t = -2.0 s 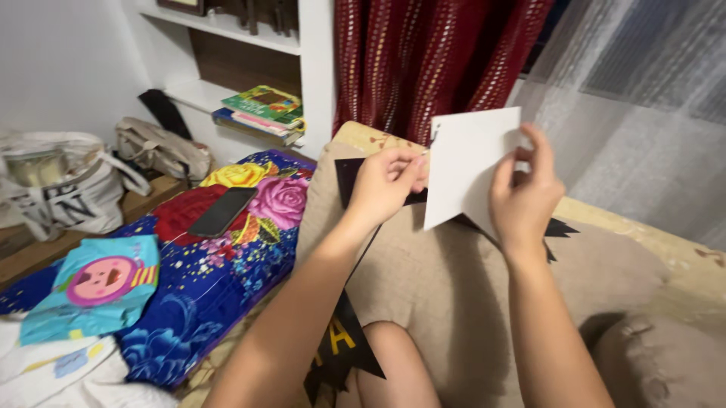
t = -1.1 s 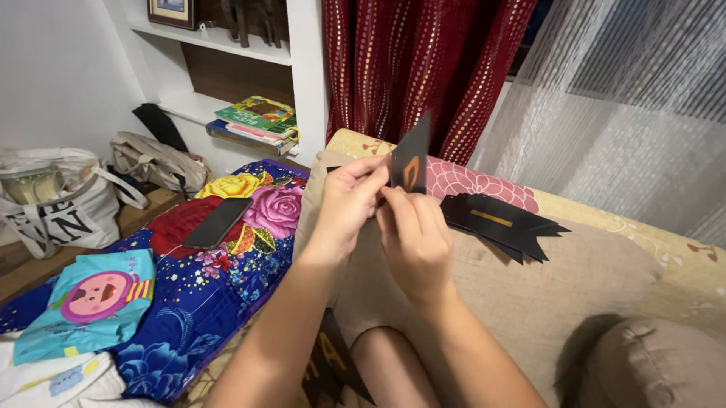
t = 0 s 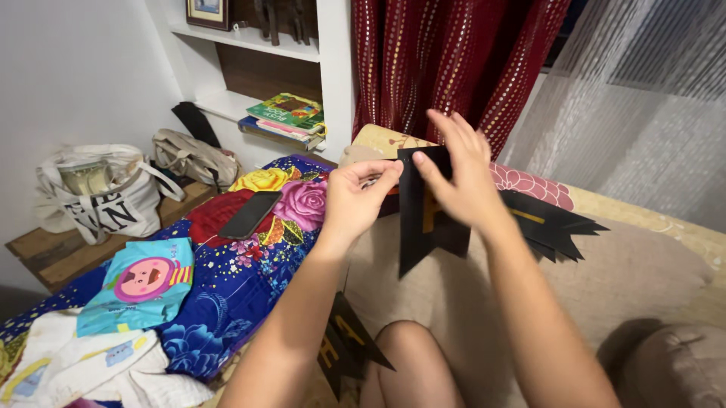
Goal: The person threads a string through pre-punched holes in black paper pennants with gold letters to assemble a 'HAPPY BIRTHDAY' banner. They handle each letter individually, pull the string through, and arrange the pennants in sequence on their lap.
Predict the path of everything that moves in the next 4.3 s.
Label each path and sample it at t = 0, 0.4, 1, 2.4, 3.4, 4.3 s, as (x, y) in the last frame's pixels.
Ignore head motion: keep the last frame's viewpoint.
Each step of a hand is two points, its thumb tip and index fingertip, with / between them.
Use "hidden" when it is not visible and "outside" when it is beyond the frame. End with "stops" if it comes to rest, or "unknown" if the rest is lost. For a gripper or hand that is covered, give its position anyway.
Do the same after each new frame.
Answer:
black pennant with gold P: (431, 207) (441, 208) (446, 207) (443, 207) (430, 217) (421, 213)
thin black ribbon string: (397, 165) (401, 161) (398, 172) (403, 161) (393, 166) (397, 144)
left hand: (396, 169)/(400, 165) (393, 169)/(399, 166) (397, 173)/(406, 170) (397, 168)/(406, 164) (383, 161)/(389, 165) (390, 150)/(396, 152)
right hand: (420, 159)/(430, 125) (431, 152)/(424, 152) (429, 155)/(421, 150) (424, 155)/(421, 148) (407, 160)/(403, 151) (407, 158)/(405, 143)

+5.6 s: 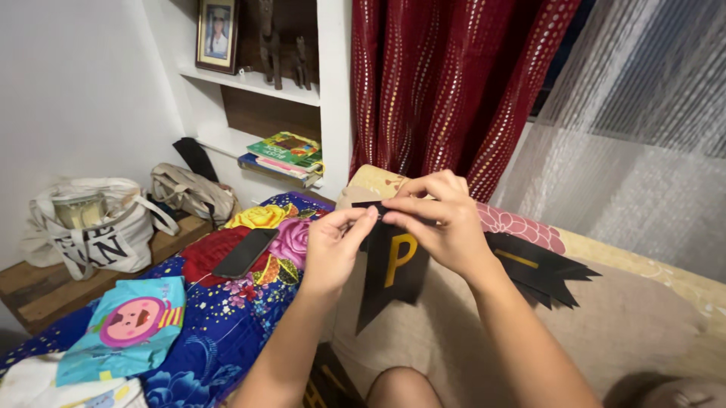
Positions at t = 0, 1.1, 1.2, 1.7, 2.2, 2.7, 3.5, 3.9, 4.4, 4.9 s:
black pennant with gold P: (397, 258) (395, 263) (384, 268) (392, 306) (401, 320) (394, 332) (406, 297) stops
black pennant with gold A: (331, 377) (331, 377) (339, 367) (349, 346) (356, 343) stops
black pennant with gold H: (312, 393) (312, 393) (312, 393) (328, 376) (335, 370) stops
thin black ribbon string: (378, 210) (399, 206) (408, 207) (415, 238) (432, 246) (451, 236) (459, 244) (424, 259) (418, 268) (415, 264)
left hand: (372, 214)/(379, 213) (361, 223)/(365, 220) (355, 233)/(358, 231) (355, 276)/(358, 275) (363, 292)/(354, 288) (403, 323)/(411, 286) (398, 263)/(407, 257) (402, 255)/(405, 244) stops
right hand: (386, 221)/(386, 201) (412, 197)/(413, 197) (449, 180)/(451, 183) (500, 168)/(501, 173) (500, 192)/(511, 176) (502, 187)/(510, 176) (495, 211)/(495, 207) (424, 254)/(433, 250) (414, 258)/(428, 256) (415, 255)/(425, 259)

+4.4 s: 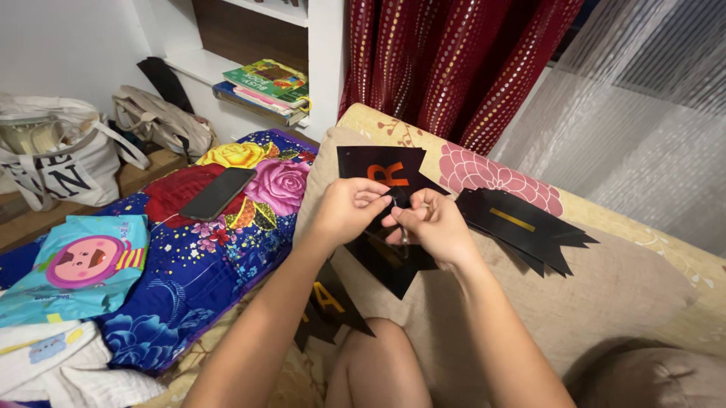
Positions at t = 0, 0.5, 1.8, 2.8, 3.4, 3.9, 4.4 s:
right hand: (399, 210)/(414, 209) (401, 207)/(411, 211) (401, 211)/(414, 210) (407, 208)/(416, 206) (406, 208)/(416, 206) (410, 204)/(399, 196) (411, 204)/(399, 204)

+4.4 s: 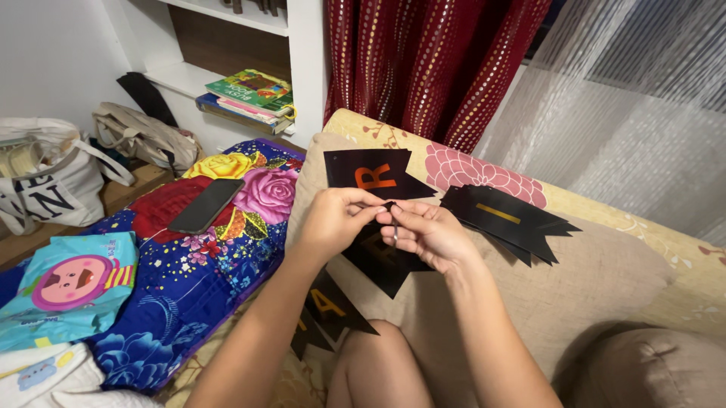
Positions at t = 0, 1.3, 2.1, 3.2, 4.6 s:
black pennant with gold P: (383, 252) (394, 274) (429, 274) (401, 247) (431, 257)
black pennant with gold A: (329, 304) (329, 304) (349, 314) (345, 282) (367, 288)
black pennant with gold H: (305, 329) (305, 329) (307, 325) (305, 303) (329, 312)
thin black ribbon string: (394, 222) (448, 181) (474, 168) (460, 159) (472, 164)
left hand: (377, 210)/(380, 203) (389, 233)/(388, 226) (383, 264)/(381, 253) (355, 231)/(356, 223) (355, 253)/(343, 223)
right hand: (399, 207)/(387, 207) (512, 121)/(507, 124) (558, 88)/(551, 100) (567, 79)/(561, 87) (529, 89)/(527, 97)

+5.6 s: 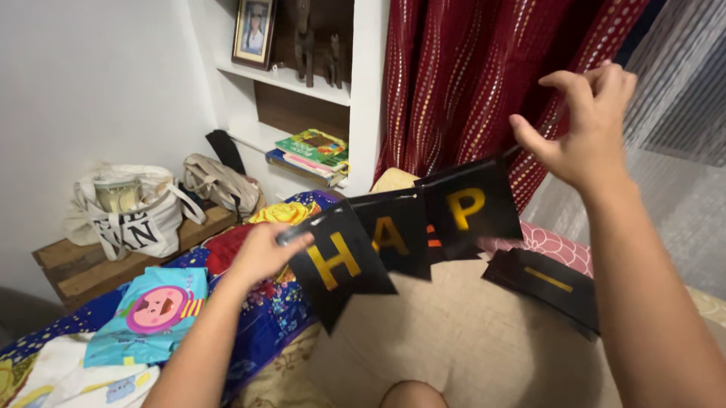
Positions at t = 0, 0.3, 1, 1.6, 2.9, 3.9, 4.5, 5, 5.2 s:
black pennant with gold P: (468, 207) (485, 186) (519, 187) (503, 109) (481, 136) (474, 263) (465, 268) (466, 271) (480, 245)
black pennant with gold A: (391, 235) (411, 208) (438, 203) (425, 175) (388, 172) (401, 274) (396, 272) (394, 291) (388, 280)
black pennant with gold H: (335, 261) (334, 230) (359, 210) (316, 207) (285, 201) (319, 282) (310, 293) (322, 309) (313, 302)
thin black ribbon string: (499, 156) (447, 159) (436, 173) (370, 171) (417, 118) (418, 247) (413, 248) (405, 256) (404, 238)
left hand: (309, 242)/(297, 248) (294, 190)/(292, 194) (228, 137)/(232, 145) (191, 176)/(200, 181) (142, 179)/(138, 170) (249, 219)/(240, 209) (261, 238)/(240, 228) (232, 252)/(241, 255) (221, 275)/(223, 268)
right hand: (518, 126)/(550, 96) (537, 132)/(569, 129) (584, 123)/(607, 139) outside/(533, 5) (632, 43)/(611, 65) (554, 179)/(541, 189) (555, 186)/(537, 198) (582, 168)/(572, 206) (628, 139)/(600, 178)

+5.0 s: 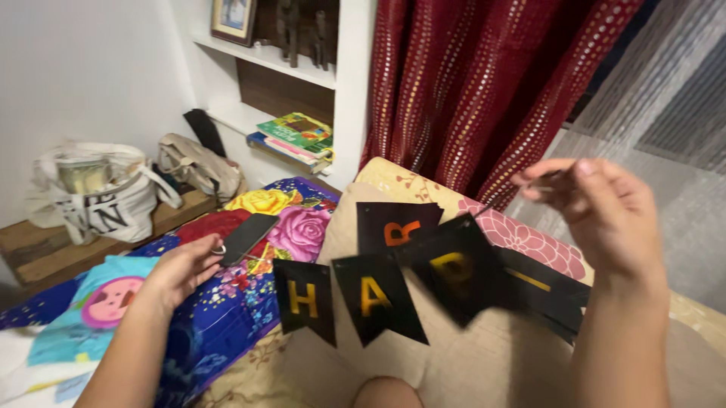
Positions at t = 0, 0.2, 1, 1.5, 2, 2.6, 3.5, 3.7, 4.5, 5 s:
black pennant with gold P: (456, 271) (472, 244) hidden (402, 268) (465, 243) (407, 300) (377, 389) stops
black pennant with gold A: (375, 296) (368, 285) hidden (358, 318) (363, 335) (338, 373) stops
black pennant with gold H: (304, 298) (293, 292) (278, 397) (300, 375) stops
thin black ribbon string: (391, 249) (391, 231) (418, 144) (444, 156) (479, 155) (436, 198) (434, 253) (445, 262) (455, 197) (507, 195)
left hand: (207, 237)/(218, 240) (196, 261)/(199, 254) (217, 266)/(225, 248) (350, 279)/(343, 239) (341, 318)/(346, 296) (391, 275)/(392, 269) (435, 211)/(441, 212) (403, 215)/(401, 234) (445, 199)/(441, 209) (440, 198)/(442, 227)
right hand: (592, 163)/(578, 204) (650, 131)/(612, 175) (503, 47)/(481, 94) (520, 71)/(507, 116) (573, 83)/(535, 96) (552, 77)/(522, 105) (445, 170)/(426, 189) (482, 159)/(470, 189) (500, 170)/(510, 191) (681, 156)/(665, 185)

